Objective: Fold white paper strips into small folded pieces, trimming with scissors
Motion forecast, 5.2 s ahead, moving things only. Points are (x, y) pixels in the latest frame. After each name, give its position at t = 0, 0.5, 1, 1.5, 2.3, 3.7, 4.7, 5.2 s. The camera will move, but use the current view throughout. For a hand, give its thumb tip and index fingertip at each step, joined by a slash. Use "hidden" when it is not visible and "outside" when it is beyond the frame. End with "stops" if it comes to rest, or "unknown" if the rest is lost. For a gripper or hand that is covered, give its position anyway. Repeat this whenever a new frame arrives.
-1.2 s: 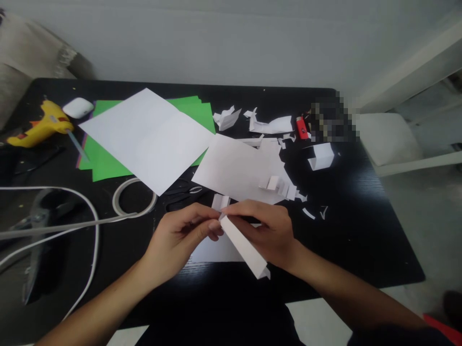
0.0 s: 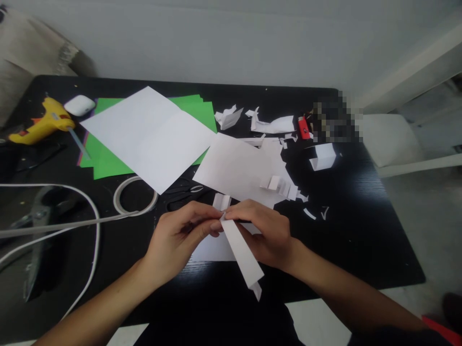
folded white paper strip: (241, 252) (241, 249) (218, 247) (209, 221) (210, 222) (214, 225) (230, 260) (219, 255)
left hand: (218, 222)/(220, 219) (220, 222)/(224, 219) (220, 230)/(223, 215) (217, 225)/(219, 210) (220, 229)/(221, 204) (223, 239)/(225, 198) (224, 234)/(207, 237) (218, 226)/(216, 231)
right hand: (228, 226)/(222, 223) (228, 228)/(221, 221) (233, 215)/(224, 213) (231, 215)/(220, 209) (229, 209)/(227, 206) (234, 208)/(228, 201) (223, 225)/(221, 225) (220, 227)/(216, 218)

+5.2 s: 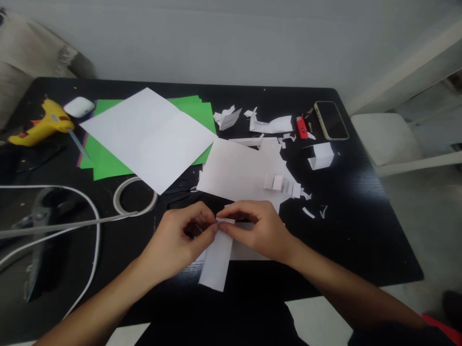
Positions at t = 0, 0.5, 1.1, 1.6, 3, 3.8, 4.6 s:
folded white paper strip: (219, 254) (218, 257) (217, 262) (219, 266) (224, 273) (222, 276) (221, 276)
left hand: (218, 225)/(216, 230) (217, 225)/(213, 234) (219, 241)/(210, 248) (216, 252)/(213, 257) (214, 250)/(209, 256) (214, 256)/(209, 262) (213, 254)/(209, 259)
right hand: (219, 227)/(215, 218) (221, 226)/(214, 223) (224, 243)/(218, 240) (225, 252)/(221, 249) (224, 251)/(220, 240) (228, 255)/(218, 254) (226, 253)/(219, 252)

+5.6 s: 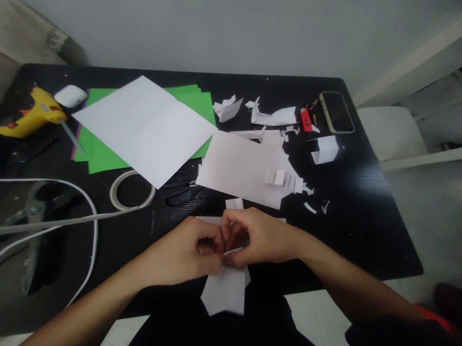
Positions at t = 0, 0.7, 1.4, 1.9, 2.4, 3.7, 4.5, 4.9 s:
folded white paper strip: (225, 282) (218, 259) (220, 263) (217, 248) (226, 243) (218, 213) (213, 203) (211, 203)
left hand: (213, 261)/(217, 264) (214, 240)/(210, 245) (215, 245)/(213, 250) (215, 222)/(211, 233) (214, 217)/(214, 227) (202, 203)/(197, 215) (206, 201)/(202, 209) (204, 202)/(199, 213)
right hand: (231, 268)/(229, 243) (224, 231)/(226, 223) (223, 245)/(224, 243) (224, 215)/(218, 211) (226, 209)/(223, 208) (233, 210)/(221, 206) (227, 206)/(219, 205) (227, 199)/(223, 208)

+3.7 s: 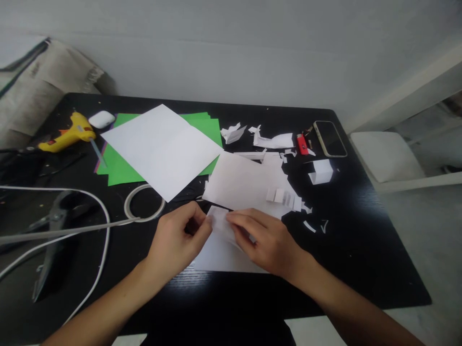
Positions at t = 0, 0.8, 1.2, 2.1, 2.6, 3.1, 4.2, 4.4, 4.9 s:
folded white paper strip: (222, 227) (218, 218) (216, 218) (222, 245) (222, 246) (223, 249) (216, 260) (214, 262) (212, 260)
left hand: (208, 217)/(203, 229) (211, 215)/(207, 223) (210, 216)/(204, 227) (212, 221)/(216, 216) (214, 221)/(219, 222) (214, 222)/(220, 221) (218, 227)/(222, 226) (218, 228)/(223, 226) (217, 230)/(226, 226)
right hand: (236, 225)/(225, 221) (231, 221)/(224, 219) (231, 214)/(227, 223) (227, 222)/(230, 230) (229, 225)/(233, 230) (226, 226)/(232, 233) (228, 234)/(222, 225) stops

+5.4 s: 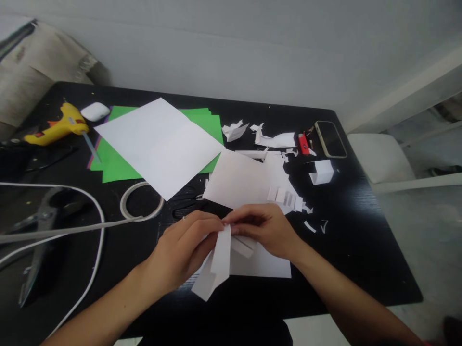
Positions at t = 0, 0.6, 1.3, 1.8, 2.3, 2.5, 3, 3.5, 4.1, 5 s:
folded white paper strip: (219, 257) (215, 245) (217, 254) (219, 257) (223, 263) (221, 262) (217, 260) (216, 259) (213, 258) (208, 242)
left hand: (213, 234)/(227, 228) (216, 229)/(224, 226) (219, 229)/(227, 228) (220, 230)/(220, 227) (220, 231)/(226, 230) (220, 233)/(227, 230) (216, 230)/(226, 226) (218, 229)/(227, 227) (220, 232)/(226, 228) (221, 231)/(216, 229)

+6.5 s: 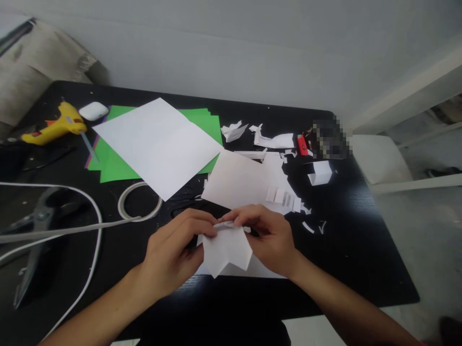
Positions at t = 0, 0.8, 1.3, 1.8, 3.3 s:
folded white paper strip: (226, 246) (223, 249) (231, 254) (230, 254) (200, 236)
left hand: (203, 232)/(215, 237) (204, 234)/(221, 233) (212, 239)/(225, 235) (212, 240)/(223, 237) (209, 233)/(211, 228)
right hand: (230, 233)/(234, 228) (241, 234)/(229, 231) (227, 240)/(230, 233) (228, 237)/(228, 232) (233, 219)/(225, 219)

